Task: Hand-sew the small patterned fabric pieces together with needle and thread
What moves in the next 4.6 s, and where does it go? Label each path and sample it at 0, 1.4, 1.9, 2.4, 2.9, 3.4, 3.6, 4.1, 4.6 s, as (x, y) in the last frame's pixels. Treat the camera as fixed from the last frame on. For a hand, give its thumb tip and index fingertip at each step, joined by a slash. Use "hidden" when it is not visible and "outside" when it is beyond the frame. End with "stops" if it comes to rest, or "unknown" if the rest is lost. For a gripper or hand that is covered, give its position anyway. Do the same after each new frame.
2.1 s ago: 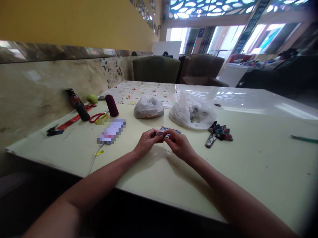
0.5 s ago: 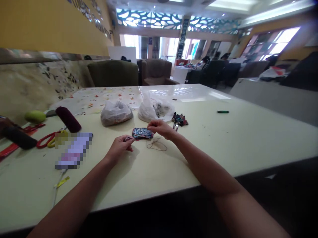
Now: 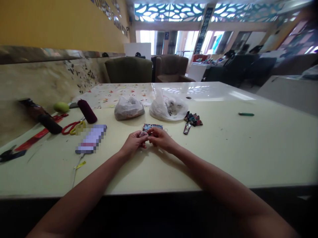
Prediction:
left hand: (151, 135)/(147, 137) (149, 134)/(149, 135) (147, 133)/(149, 132) stops
right hand: (147, 138)/(147, 135) (151, 134)/(152, 134) (152, 133)/(150, 132) (151, 134)/(148, 131) (151, 136)/(148, 135) (152, 135)/(154, 139) (152, 135)/(154, 139) (150, 135)/(150, 135) (152, 133)/(154, 137)

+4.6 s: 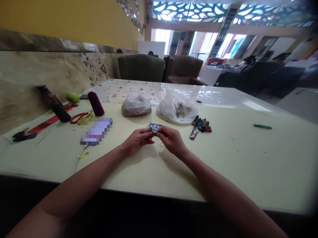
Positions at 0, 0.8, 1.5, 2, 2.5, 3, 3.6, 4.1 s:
small patterned fabric piece: (153, 131) (148, 130) (146, 129) (144, 126) (142, 124) (144, 126) stops
thread snips with dark red handles: (194, 133) (193, 132) (199, 140) (182, 134) (153, 140) (153, 137) (155, 138) (156, 139)
left hand: (153, 133)/(155, 132) (151, 132)/(152, 132) (151, 130)/(151, 131) (149, 127)/(148, 129) (145, 124)/(145, 124) (147, 126)/(147, 126) stops
right hand: (157, 133)/(159, 137) (191, 127)/(194, 126) (203, 149)/(198, 142) (177, 140)/(177, 135) (152, 131)/(149, 139) (153, 130)/(152, 137) stops

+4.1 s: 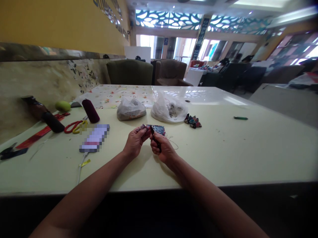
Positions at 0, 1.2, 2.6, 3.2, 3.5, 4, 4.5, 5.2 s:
thread snips with dark red handles: (156, 138) (156, 138) (157, 138) (170, 138) (159, 146) (160, 144) (156, 139) (156, 138)
right hand: (153, 132)/(153, 138) (153, 132)/(153, 139) (155, 131)/(154, 138) (166, 132)/(167, 139) (155, 139)/(154, 146) (157, 137)/(155, 144) (152, 133)/(152, 138) (154, 133)/(153, 138)

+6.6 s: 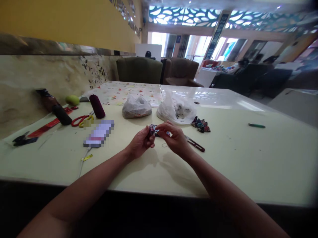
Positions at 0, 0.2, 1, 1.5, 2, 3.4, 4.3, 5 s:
small patterned fabric piece: (152, 131) (149, 130) (156, 134) (154, 140) (155, 140) (156, 141) stops
left hand: (150, 125)/(152, 133) (148, 123)/(151, 133) (156, 132)/(156, 127) (157, 141)/(156, 139) (156, 140)/(156, 137) (155, 142)/(155, 143) (156, 142)/(156, 141) (157, 144)/(157, 145)
right hand: (159, 131)/(156, 131) (156, 130)/(152, 129) (158, 136)/(156, 139) (156, 140)/(157, 143) (157, 139)/(157, 143) (160, 137)/(157, 138) (158, 141)/(158, 144) (160, 138)/(161, 140)

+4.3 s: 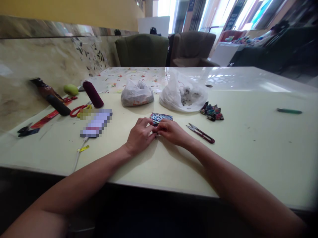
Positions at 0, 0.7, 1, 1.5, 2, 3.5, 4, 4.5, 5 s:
left hand: (156, 132)/(155, 132) (157, 134)/(157, 136) (157, 135)/(158, 137) (157, 136)/(159, 137) (158, 136)/(158, 137) (156, 137)/(155, 139) (153, 132)/(153, 132) (153, 132)/(151, 135) (152, 132)/(155, 132)
right hand: (158, 131)/(158, 135) (161, 128)/(162, 130) (159, 131)/(161, 132) (161, 132)/(161, 133) (162, 131)/(161, 135) (163, 134)/(165, 133) (158, 130)/(156, 130) (159, 131)/(162, 135) (160, 132)/(161, 135)

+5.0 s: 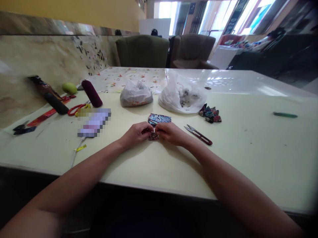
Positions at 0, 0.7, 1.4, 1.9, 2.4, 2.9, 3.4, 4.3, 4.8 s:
right hand: (158, 133)/(160, 136) (158, 132)/(158, 135) (159, 127)/(155, 128) (158, 129)/(154, 129) (160, 132)/(157, 135) (157, 133)/(158, 137) (158, 133)/(161, 137) (158, 132)/(157, 135) (157, 130)/(156, 134)

